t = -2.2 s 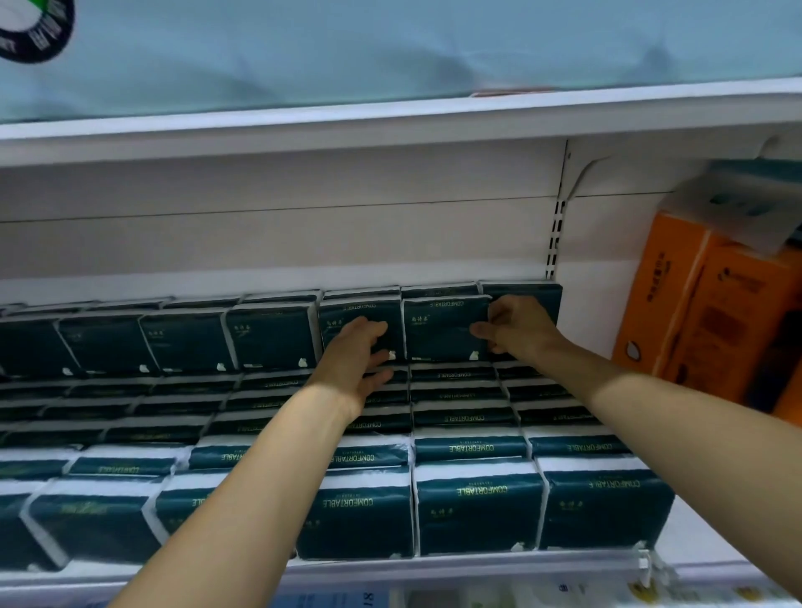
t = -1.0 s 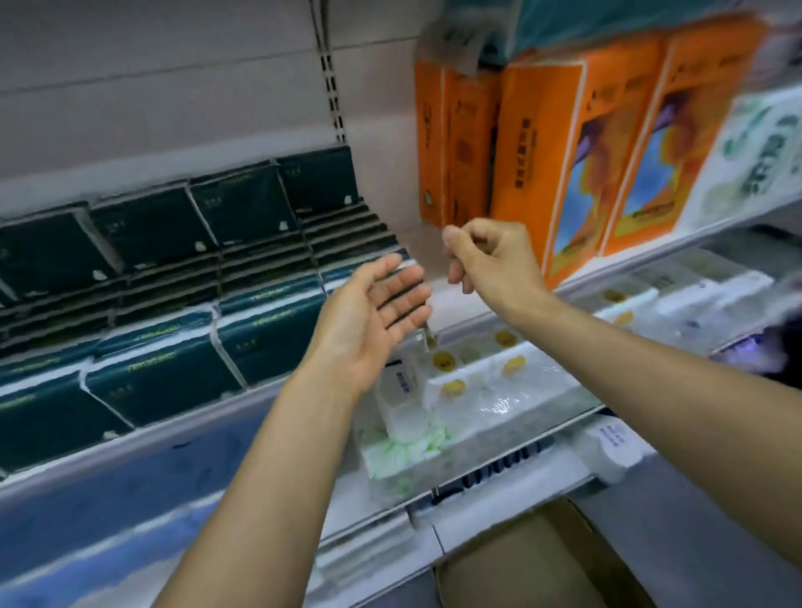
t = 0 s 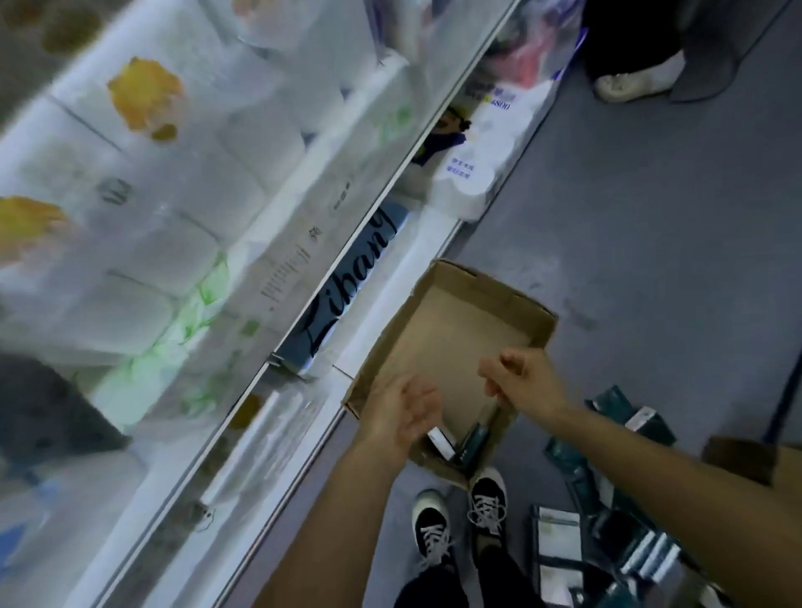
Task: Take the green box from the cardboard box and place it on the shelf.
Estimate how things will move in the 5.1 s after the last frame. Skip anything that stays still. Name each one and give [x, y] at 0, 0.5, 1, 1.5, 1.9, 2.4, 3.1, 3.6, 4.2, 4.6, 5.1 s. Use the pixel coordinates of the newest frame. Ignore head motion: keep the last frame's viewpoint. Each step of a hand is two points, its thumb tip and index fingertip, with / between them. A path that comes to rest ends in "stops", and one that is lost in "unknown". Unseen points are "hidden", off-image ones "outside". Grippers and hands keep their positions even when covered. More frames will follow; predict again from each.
green tissue pack: [472, 445] [472, 445] [472, 445] [461, 425] [458, 396] [425, 370] [5, 518] hidden hidden hidden hidden
green tissue pack: [441, 443] [441, 443] [446, 448] [446, 438] [423, 414] [376, 401] [148, 536] outside hidden hidden hidden
left hand: [415, 373]/[424, 376] [432, 399]/[437, 404] [446, 426]/[437, 426] [444, 431]/[432, 427] [415, 419]/[402, 410] [383, 408]/[377, 399] [150, 509]/[160, 500] outside unknown
right hand: [483, 362]/[489, 387] [473, 407]/[473, 408] [471, 426]/[474, 424] [459, 425]/[471, 419] [467, 396]/[475, 388] [444, 361]/[448, 357] [217, 433]/[173, 378] unknown

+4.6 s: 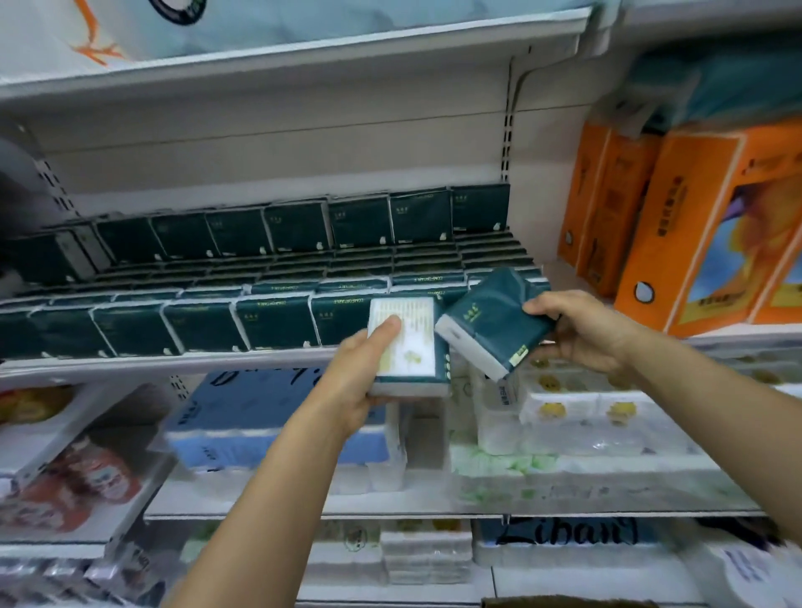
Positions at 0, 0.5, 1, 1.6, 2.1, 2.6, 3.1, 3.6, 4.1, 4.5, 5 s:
green tissue pack: [495, 322] [490, 213] [492, 202] [484, 211] [482, 211] [472, 173] stops
green tissue pack: [409, 346] [411, 234] [411, 223] [412, 223] [412, 224] [427, 229] [433, 215] [455, 201] [484, 221] stops
left hand: [399, 320]/[406, 333] [409, 211]/[408, 228] [408, 206]/[410, 220] [410, 208]/[416, 219] [411, 208]/[414, 221] [426, 203]/[430, 224] [384, 179]/[416, 219] [437, 220]/[435, 211] [466, 223]/[455, 221] [468, 221]/[467, 210] [479, 221]/[478, 216]
right hand: [518, 310]/[506, 307] [515, 208]/[511, 212] [510, 208]/[520, 200] [498, 220]/[513, 214] [497, 213]/[523, 203] [461, 238]/[435, 199] [453, 205]/[455, 217] [469, 211]/[479, 182] [506, 227]/[504, 218] [505, 223]/[509, 216] [505, 226]/[512, 214]

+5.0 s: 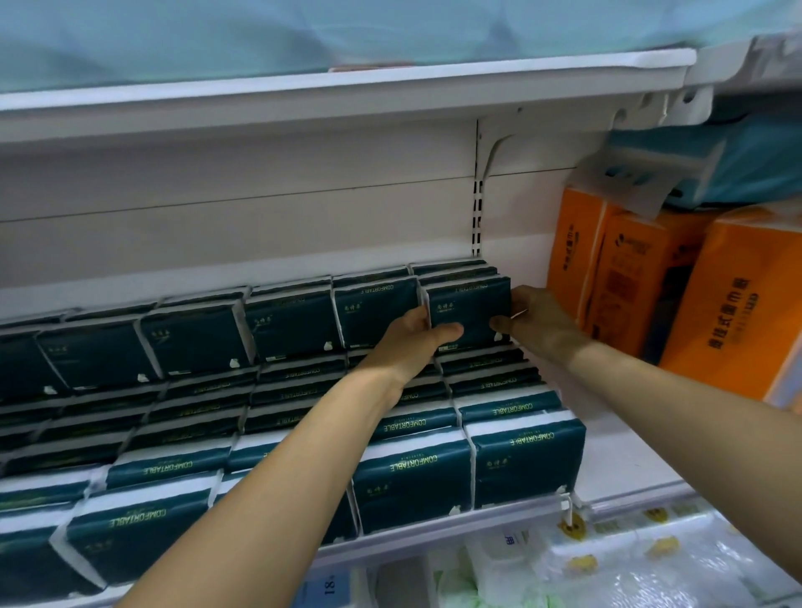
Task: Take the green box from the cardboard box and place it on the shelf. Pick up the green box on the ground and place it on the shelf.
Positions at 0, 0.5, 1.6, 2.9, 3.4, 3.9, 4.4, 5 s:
left hand: [466, 329]/[459, 316] [450, 319]/[420, 309] outside outside unknown
right hand: [489, 320]/[495, 302] [490, 318]/[508, 287] outside unknown

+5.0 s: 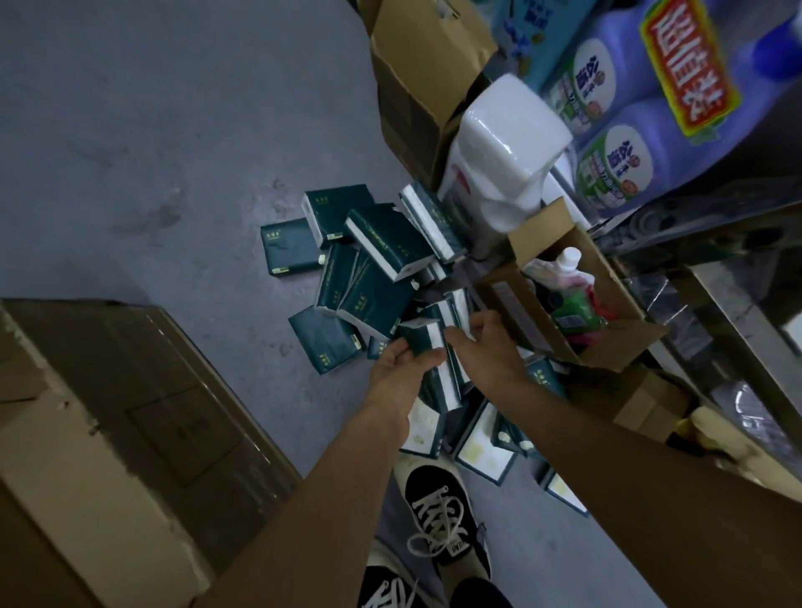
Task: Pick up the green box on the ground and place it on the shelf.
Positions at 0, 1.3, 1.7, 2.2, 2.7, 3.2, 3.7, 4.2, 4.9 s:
green tissue pack: [460, 313] [450, 317] [515, 300] hidden hidden hidden hidden hidden hidden
green tissue pack: [442, 328] [414, 330] [307, 356] hidden hidden hidden hidden hidden hidden
green tissue pack: [432, 366] [347, 378] [175, 508] hidden hidden hidden hidden hidden hidden
left hand: [446, 357]/[415, 342] [334, 374]/[338, 367] outside/[83, 517] unknown
right hand: [448, 326]/[469, 320] [418, 326]/[466, 276] unknown

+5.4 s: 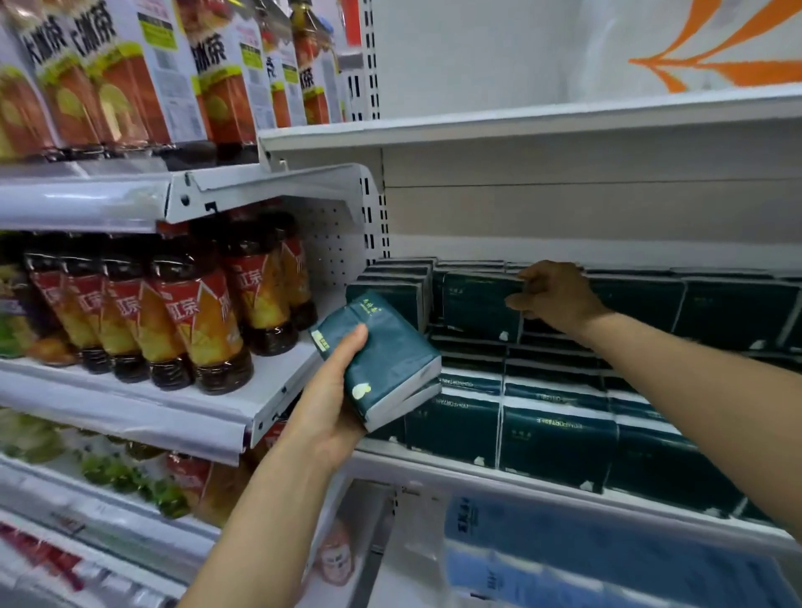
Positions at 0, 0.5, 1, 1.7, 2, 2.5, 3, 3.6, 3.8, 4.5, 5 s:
green tissue pack: [481, 307] [463, 306] stops
green tissue pack: [375, 352] [373, 347] [379, 344] [427, 318] [471, 284] [558, 316] [539, 311] [543, 303] stops
green tissue pack: [403, 404] [401, 393] [408, 391] [408, 374] [432, 342] [421, 341] [419, 343] [446, 343] [454, 349] [536, 354] [669, 314]
left hand: [374, 330]/[385, 330] [371, 326]/[381, 325] [364, 314]/[384, 327] [402, 305]/[412, 319] [441, 345]/[425, 328] [426, 340]/[413, 329] [421, 341]/[410, 329] [457, 343]/[441, 328] [422, 339]/[433, 340] [486, 357]/[481, 336] [564, 317]/[544, 308]
right hand: [505, 305]/[515, 285] [485, 299]/[499, 285] [445, 278]/[458, 287] [441, 320]/[458, 324] [494, 289]/[497, 285] [572, 309]/[579, 295] [555, 300]/[567, 282] [484, 386]/[454, 333] [482, 370]/[470, 331] [565, 347]/[560, 337] [685, 323]/[705, 309]

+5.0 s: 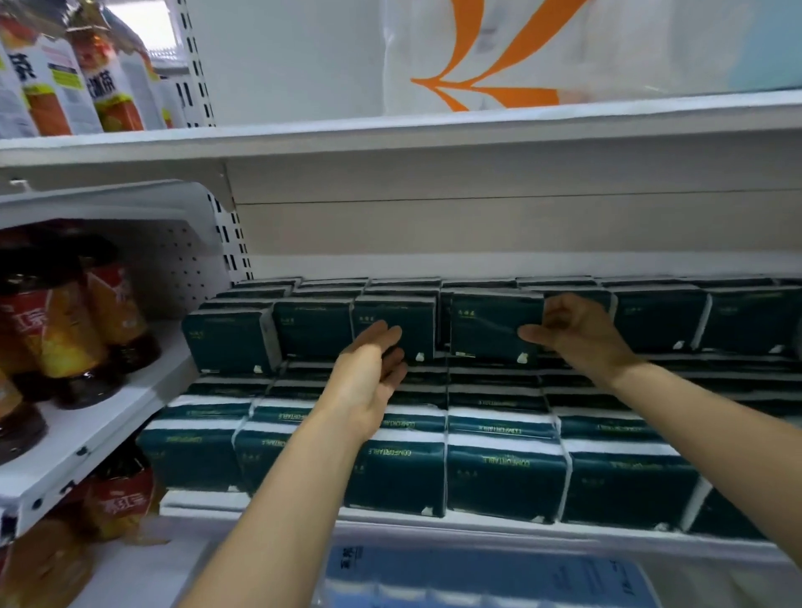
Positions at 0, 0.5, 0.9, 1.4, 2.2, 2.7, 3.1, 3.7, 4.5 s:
green tissue pack: [495, 327] [479, 330] [479, 332] [472, 362] hidden hidden hidden hidden hidden
left hand: [402, 337]/[392, 327] [400, 335]/[379, 331] [403, 339]/[406, 334] [525, 445]/[538, 450] unknown
right hand: [519, 333]/[536, 318] [499, 333]/[519, 316] [510, 337]/[541, 313] [673, 456]/[684, 452] unknown

